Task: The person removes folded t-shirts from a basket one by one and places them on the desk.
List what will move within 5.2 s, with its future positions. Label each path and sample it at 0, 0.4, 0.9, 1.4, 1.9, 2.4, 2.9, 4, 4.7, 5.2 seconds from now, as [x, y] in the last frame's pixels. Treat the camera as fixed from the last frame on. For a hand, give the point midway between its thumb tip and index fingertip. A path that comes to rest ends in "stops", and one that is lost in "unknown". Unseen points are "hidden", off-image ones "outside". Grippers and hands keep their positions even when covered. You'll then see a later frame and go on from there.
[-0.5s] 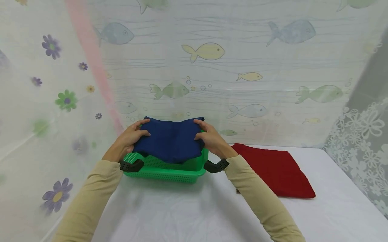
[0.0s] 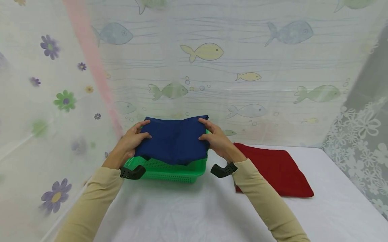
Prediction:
folded navy blue t-shirt: [173, 140] [178, 143] [187, 146] [197, 151] [211, 159] [226, 170] [242, 180] [277, 209] [285, 220] [287, 225]
left hand: [149, 128] [152, 130] [160, 133] [168, 139] [181, 146] [195, 155] [210, 165] [239, 196] [248, 211] [249, 218]
right hand: [197, 128] [203, 131] [214, 134] [225, 139] [239, 147] [253, 156] [269, 168] [303, 197] [314, 207] [319, 218]

